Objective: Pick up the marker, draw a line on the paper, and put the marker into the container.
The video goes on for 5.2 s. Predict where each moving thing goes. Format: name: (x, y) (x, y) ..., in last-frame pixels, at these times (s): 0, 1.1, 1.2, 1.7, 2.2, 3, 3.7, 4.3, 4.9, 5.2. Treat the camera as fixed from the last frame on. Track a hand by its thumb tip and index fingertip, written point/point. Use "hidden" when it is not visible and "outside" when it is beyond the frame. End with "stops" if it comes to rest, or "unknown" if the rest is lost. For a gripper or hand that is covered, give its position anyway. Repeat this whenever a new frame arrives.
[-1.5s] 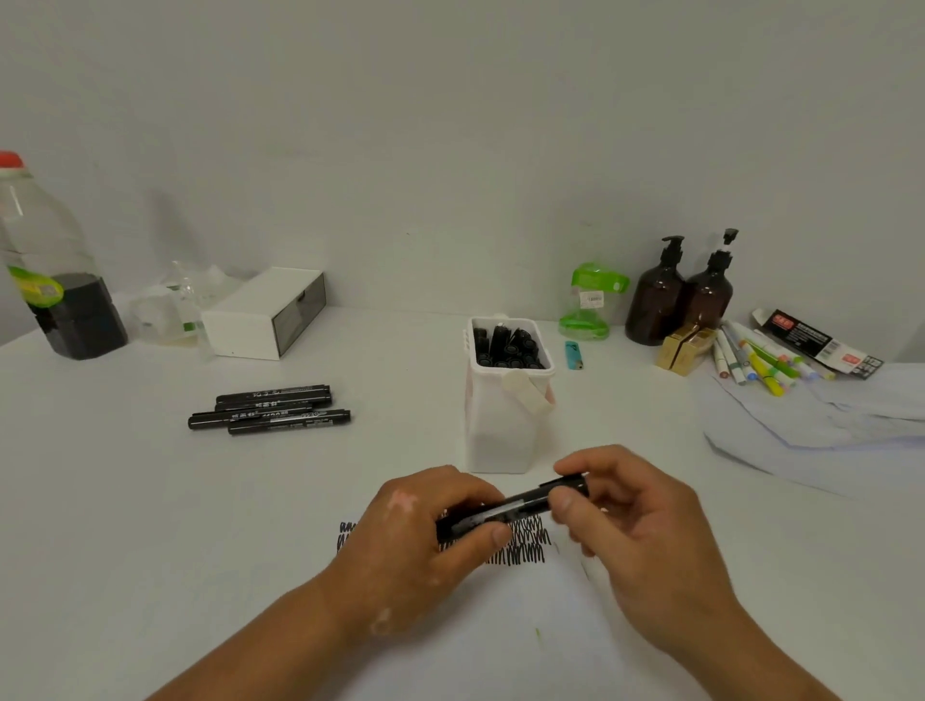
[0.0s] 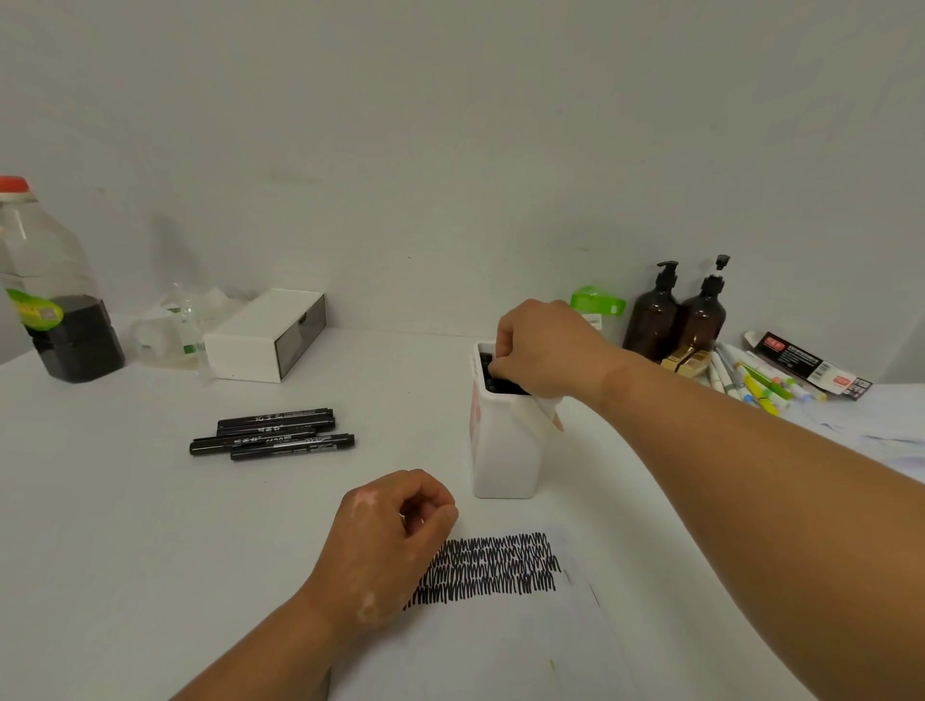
black marker: (293, 447) (293, 447) (293, 447) (322, 456) (475, 511) (597, 550) (656, 520) (650, 553) (643, 564) (647, 564)
left hand: (448, 507)/(452, 518) (375, 466)/(384, 460) (322, 448)/(329, 431) (280, 455)/(283, 456) (400, 502)/(411, 487) (526, 560)/(526, 554) (547, 601)/(523, 530) (545, 632)/(526, 545) stops
right hand: (500, 354)/(508, 360) (540, 542)/(558, 563) (540, 539)/(557, 560) (550, 535)/(566, 559) (546, 538)/(558, 549) (531, 541)/(524, 533) (601, 499)/(600, 503) (587, 555)/(577, 548) (582, 571)/(571, 558) (588, 571)/(574, 561)

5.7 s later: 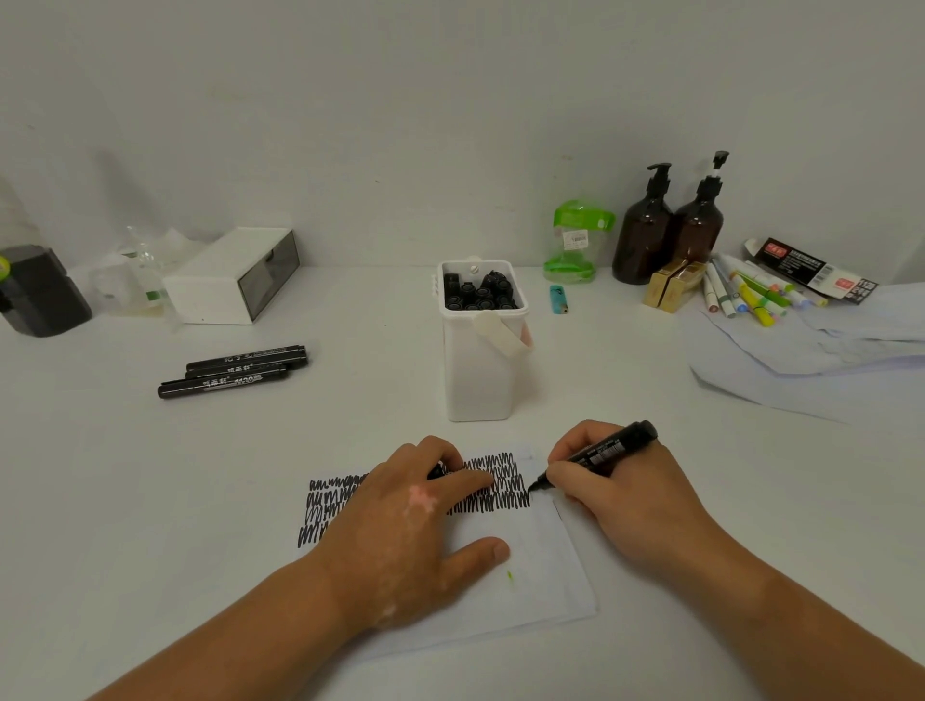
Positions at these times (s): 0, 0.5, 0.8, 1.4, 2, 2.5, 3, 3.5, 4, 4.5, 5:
black marker: (594, 455) (597, 458) (623, 439) (550, 422) (504, 446) (496, 448) (489, 442) (427, 464) (483, 391) (484, 207) (474, 264)
left hand: (507, 543)/(496, 464) (511, 545)/(497, 464) (453, 493)/(480, 438) (450, 477)/(456, 447) (436, 443)/(447, 449) (432, 430)/(423, 456) (447, 454)/(441, 440) (433, 441)/(453, 421) (437, 449)/(440, 443) (399, 432)/(403, 438) (399, 434)/(405, 438)
right hand: (553, 470)/(553, 469) (565, 477)/(563, 478) (579, 450)/(589, 457) (533, 421)/(531, 432) (502, 471)/(491, 432) (475, 471)/(478, 444) (484, 458)/(474, 428) (467, 477)/(464, 466) (539, 353)/(531, 334) (492, 149)/(499, 138) (471, 250)/(472, 244)

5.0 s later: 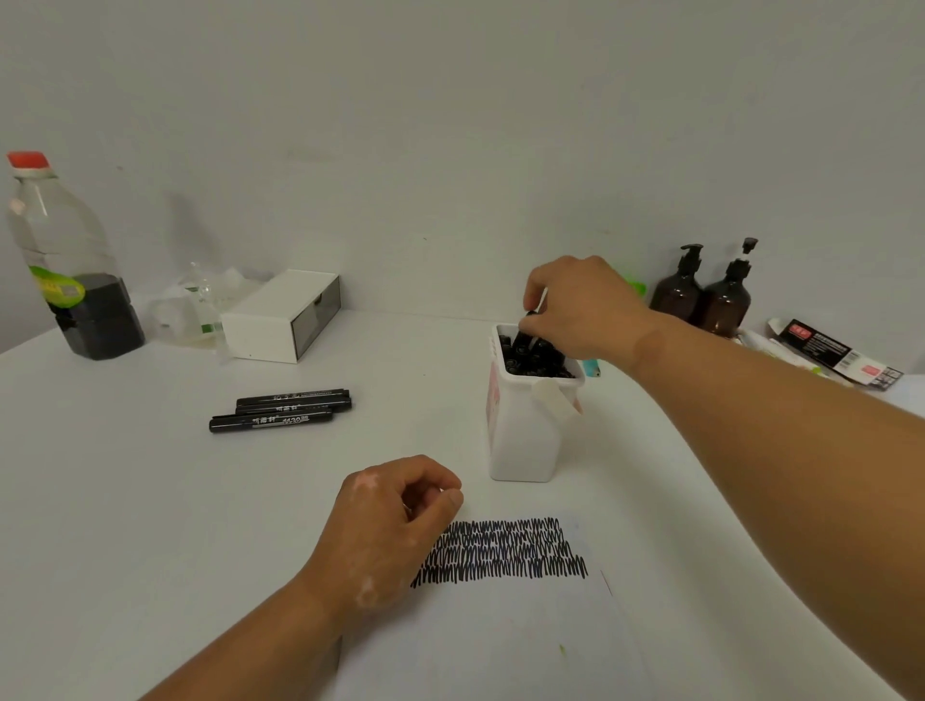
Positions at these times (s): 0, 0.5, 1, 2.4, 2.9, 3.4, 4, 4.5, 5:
black marker: (270, 419) (270, 419) (270, 419) (403, 464) (520, 491) (540, 519) (544, 529) (569, 532) (551, 553)
paper sheet with black strokes: (491, 617) (491, 617) (491, 617) (524, 609) (597, 611) stops
left hand: (455, 491)/(463, 497) (450, 491)/(457, 501) (421, 475)/(428, 481) (390, 469)/(397, 457) (500, 502)/(507, 499) (523, 537)/(523, 545) (540, 565)/(518, 537) (524, 660)/(508, 542) (520, 669)/(512, 547)
right hand: (527, 317)/(529, 311) (561, 297)/(537, 303) (565, 523)/(560, 535) (552, 598)/(548, 582) (565, 539)/(569, 506) (528, 526)/(533, 512) (531, 533)/(533, 529) (525, 548)/(523, 544) (503, 566)/(502, 562)

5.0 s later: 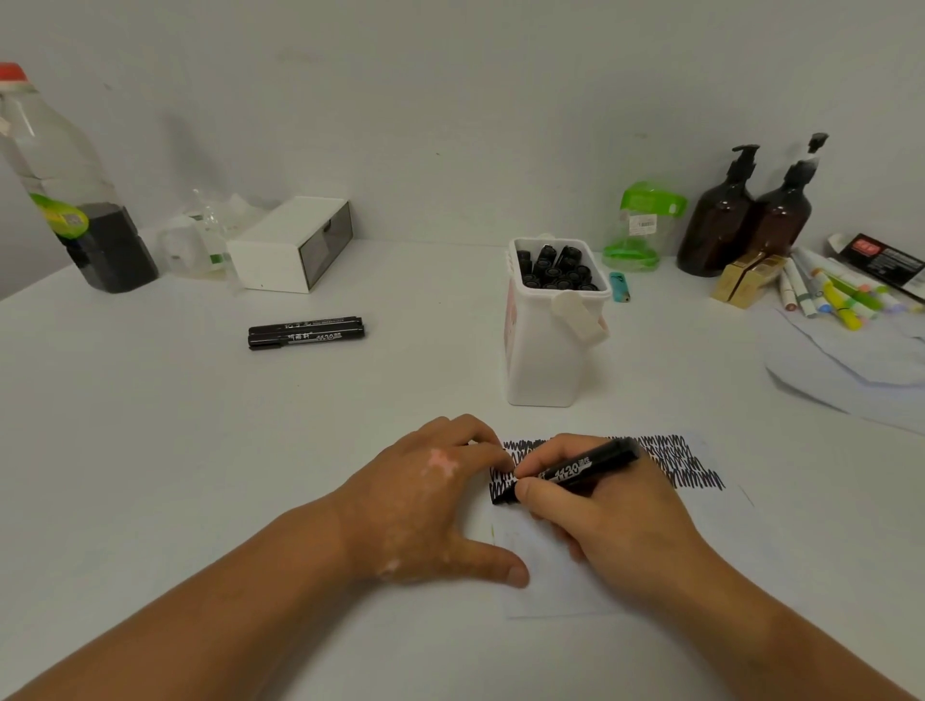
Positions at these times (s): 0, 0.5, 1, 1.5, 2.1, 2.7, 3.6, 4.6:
black marker: (568, 473) (572, 475) (580, 468) (652, 425) (653, 408) (591, 429) (570, 426) (527, 447)
left hand: (533, 581)/(528, 468) (532, 580)/(528, 464) (535, 582)/(527, 464) (486, 478)/(507, 421) (506, 452)/(499, 411) (500, 425)/(516, 425) (510, 425)/(503, 419) (529, 480)/(501, 449)
right hand: (518, 485)/(516, 481) (522, 491)/(516, 486) (527, 484)/(527, 479) (586, 427)/(603, 439) (621, 400)/(619, 409) (577, 450)/(562, 420) (550, 453)/(542, 420) (559, 445)/(550, 426)

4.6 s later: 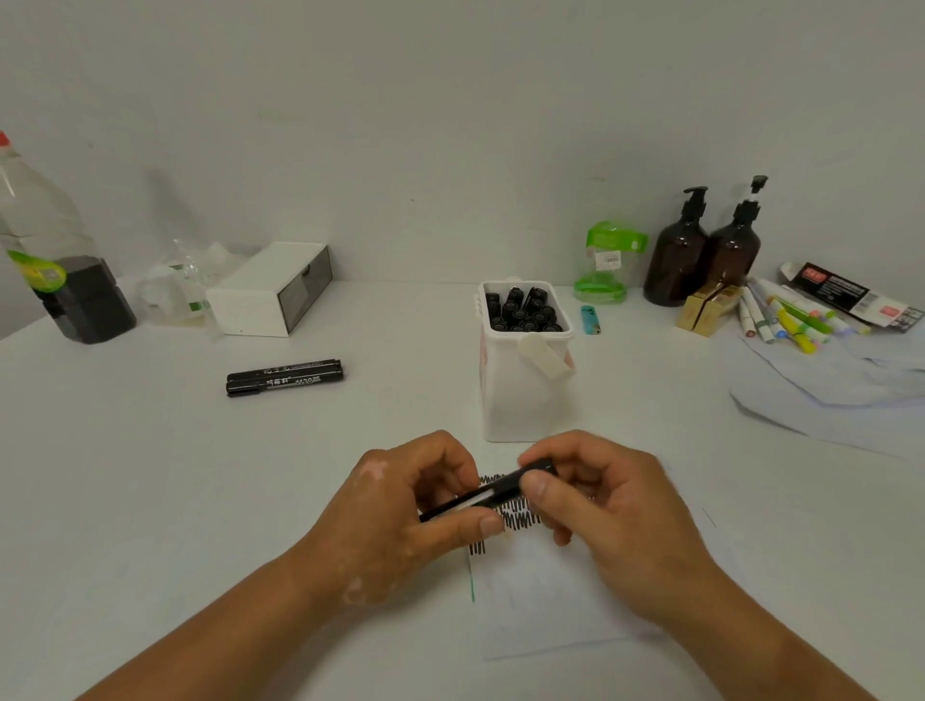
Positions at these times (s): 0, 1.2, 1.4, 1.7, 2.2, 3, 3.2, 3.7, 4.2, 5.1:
black marker: (488, 494) (529, 258) (524, 259) (523, 278) (533, 288) hidden hidden hidden hidden hidden
black marker: (285, 382) (285, 382) (285, 382) (285, 382) (285, 382) (285, 382) (285, 382) (285, 382) (290, 382) (519, 469)
left hand: (501, 521)/(474, 491) (432, 452)/(426, 465) (432, 451)/(427, 463) (434, 454)/(428, 469) (431, 454)/(427, 470) (430, 453)/(423, 469) (433, 456)/(425, 472) (307, 402)/(309, 382) (262, 387)/(271, 382) (482, 479)/(496, 471)
right hand: (528, 486)/(519, 467) (523, 215)/(521, 225) (532, 204)/(515, 212) (534, 243)/(507, 243) (528, 276)/(525, 284) (577, 302)/(552, 302) (564, 441)/(547, 444) (536, 495)/(532, 506) (540, 491)/(540, 501) (532, 472)/(541, 451)

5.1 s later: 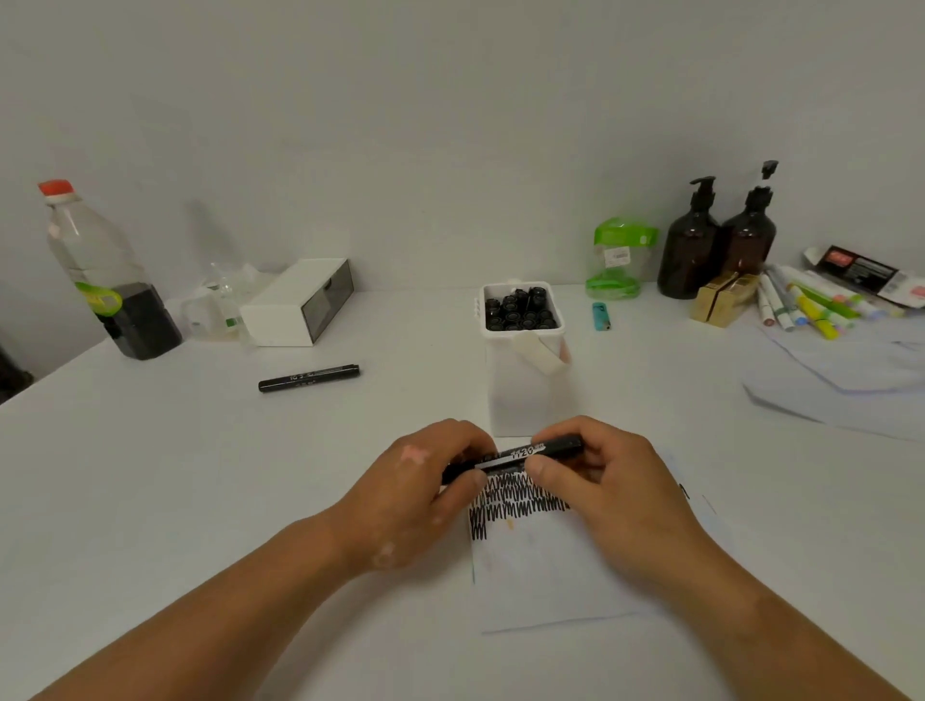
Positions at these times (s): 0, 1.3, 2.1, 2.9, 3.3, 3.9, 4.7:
black marker: (512, 458) (521, 481) (543, 489) (546, 488) (551, 484) (556, 487) (588, 435)
left hand: (480, 469)/(493, 461) (517, 497)/(512, 504) (510, 579)/(500, 493) (509, 577)/(500, 492) (509, 578)/(500, 491) (510, 578)/(500, 492) (471, 476)/(473, 445)
right hand: (525, 461)/(532, 441) (503, 492)/(511, 482) (515, 509)/(509, 500) (515, 508)/(512, 500) (519, 503)/(518, 503) (526, 507)/(524, 505) (582, 428)/(571, 431)

